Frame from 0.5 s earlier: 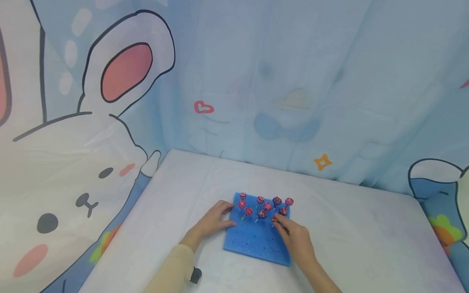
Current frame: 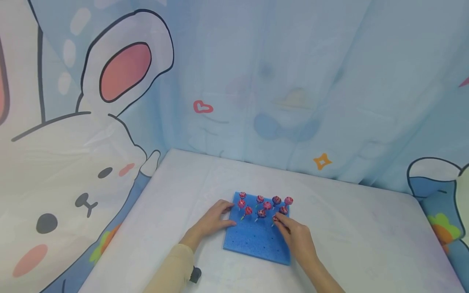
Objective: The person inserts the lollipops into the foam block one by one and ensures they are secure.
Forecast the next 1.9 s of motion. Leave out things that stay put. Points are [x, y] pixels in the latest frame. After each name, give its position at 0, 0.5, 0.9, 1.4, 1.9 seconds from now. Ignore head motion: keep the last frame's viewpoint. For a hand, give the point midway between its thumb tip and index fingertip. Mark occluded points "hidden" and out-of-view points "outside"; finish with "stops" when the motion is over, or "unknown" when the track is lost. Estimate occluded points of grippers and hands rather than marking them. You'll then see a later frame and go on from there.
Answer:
left hand: [249, 211] [249, 212] [243, 202] [226, 183] unknown
right hand: [287, 217] [290, 216] [317, 211] [329, 211] unknown

